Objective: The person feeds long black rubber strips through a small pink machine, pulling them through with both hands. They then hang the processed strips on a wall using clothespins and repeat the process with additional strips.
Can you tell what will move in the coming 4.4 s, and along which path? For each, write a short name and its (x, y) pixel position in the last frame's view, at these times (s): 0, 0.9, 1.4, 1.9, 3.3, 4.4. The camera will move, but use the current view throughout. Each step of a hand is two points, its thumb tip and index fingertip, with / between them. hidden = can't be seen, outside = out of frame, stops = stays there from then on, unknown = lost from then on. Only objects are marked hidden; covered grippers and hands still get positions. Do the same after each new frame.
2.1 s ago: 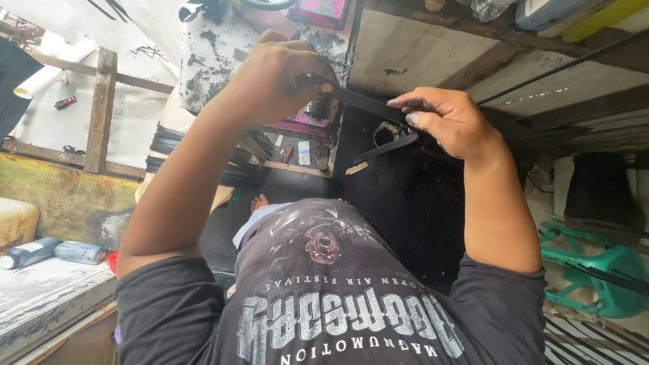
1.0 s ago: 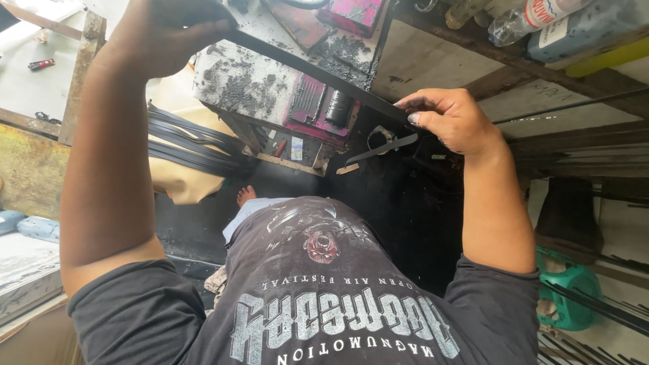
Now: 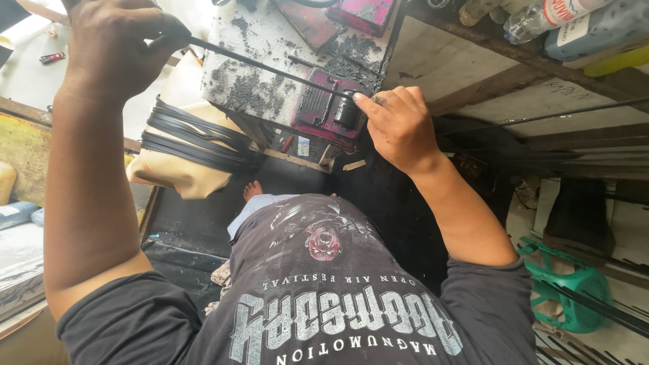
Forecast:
long black rubber strip: (314, 85) (367, 108) (402, 119) (434, 131) (450, 138) (463, 146)
left hand: (173, 26)/(180, 40) (262, 62)/(251, 80) (300, 76)/(293, 89) (337, 97)/(333, 96) (341, 97)/(340, 99) (348, 99)/(335, 101)
right hand: (381, 105)/(359, 98) (438, 129)/(416, 121) (474, 144)/(452, 134) (504, 156)/(484, 147) (525, 175)/(513, 161) (536, 182)/(528, 170)

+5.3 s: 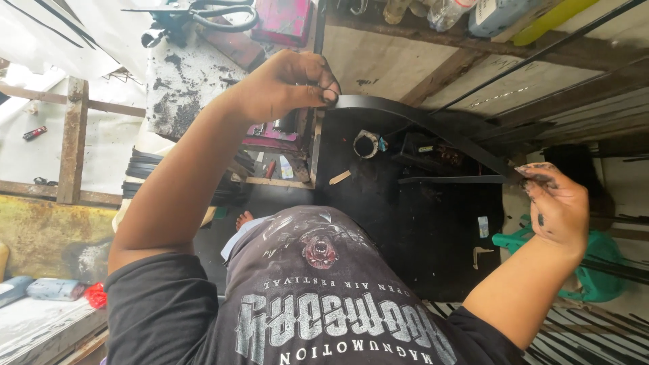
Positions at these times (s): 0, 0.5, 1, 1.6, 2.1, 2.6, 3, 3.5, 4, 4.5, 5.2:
long black rubber strip: (446, 132) (443, 123) (434, 120) (396, 136) (339, 116) (334, 113) (367, 121) (417, 137) (431, 156) (360, 175) (11, 364)
left hand: (330, 97)/(332, 101) (320, 91)/(315, 99) (310, 97)/(306, 101) (266, 95)/(268, 100) (199, 80)/(205, 95) (199, 88)/(201, 101) (231, 106)/(238, 108) (283, 119)/(287, 122) (323, 159)/(317, 153) (248, 217)/(247, 215) outside
right hand: (528, 185)/(527, 174) (527, 187)/(529, 174) (516, 186)/(518, 173) (484, 168)/(478, 159) (427, 138)/(417, 135) (422, 129)/(411, 127) (453, 137)/(445, 133) (499, 156)/(490, 149) (506, 179)/(499, 174) (462, 203)/(457, 197) (175, 344)/(157, 347)

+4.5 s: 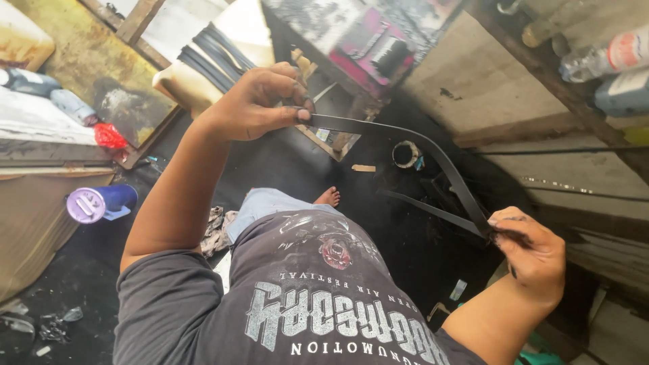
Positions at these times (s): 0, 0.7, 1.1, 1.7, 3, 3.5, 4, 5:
long black rubber strip: (430, 147) (33, 102) outside outside hidden hidden hidden hidden
left hand: (310, 116)/(308, 116) outside outside unknown
right hand: (496, 235)/(496, 227) (185, 180)/(169, 171) outside outside unknown

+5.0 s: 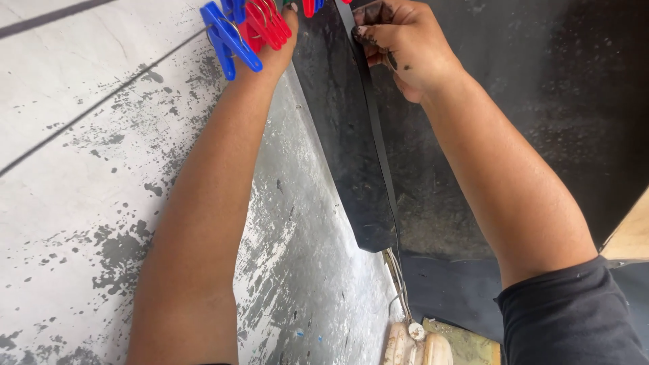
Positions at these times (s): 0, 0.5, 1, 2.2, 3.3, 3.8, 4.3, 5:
long black rubber strip: (386, 177) (395, 162) (389, 158) (357, 193) (359, 196) (356, 177) (352, 159) (352, 159)
left hand: (258, 5)/(264, 2) (255, 31)/(274, 10) outside outside outside unknown
right hand: (368, 32)/(357, 26) (366, 16)/(363, 13) (360, 17)/(376, 10) (262, 41)/(247, 19) (247, 83)/(249, 39) unknown

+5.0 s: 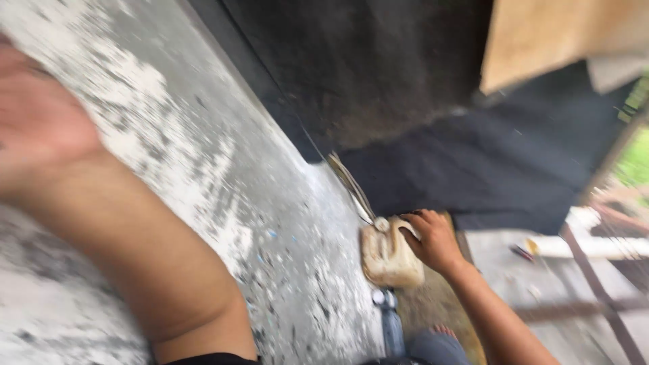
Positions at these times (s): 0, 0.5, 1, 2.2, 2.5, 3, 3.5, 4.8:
right hand: (404, 231)/(403, 218) outside outside outside outside outside outside unknown

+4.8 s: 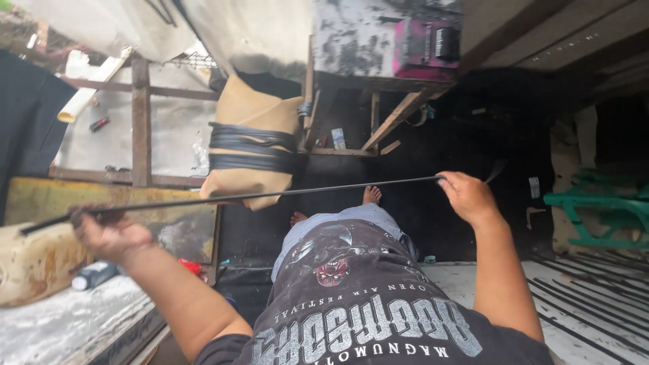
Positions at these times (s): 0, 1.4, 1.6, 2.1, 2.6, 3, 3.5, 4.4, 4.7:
long black rubber strip: (304, 191) (491, 109) (495, 104) (449, 83) (402, 36) (387, 40) (393, 47) (456, 51) (477, 54)
left hand: (82, 210)/(74, 209) (452, 124)/(445, 127) (452, 116)/(444, 117) (375, 111)/(373, 101) (315, 29)/(320, 39) (305, 21)/(303, 44) (314, 31)/(309, 51) (377, 38)/(380, 56) (407, 50)/(405, 53)
right hand: (442, 182)/(438, 175) (530, 101)/(527, 92) (530, 97)/(528, 86) (518, 64)/(516, 58) (466, 40)/(466, 37) (452, 41)/(449, 42) (461, 43)/(457, 44) (537, 48)/(527, 52) (561, 53)/(549, 57)

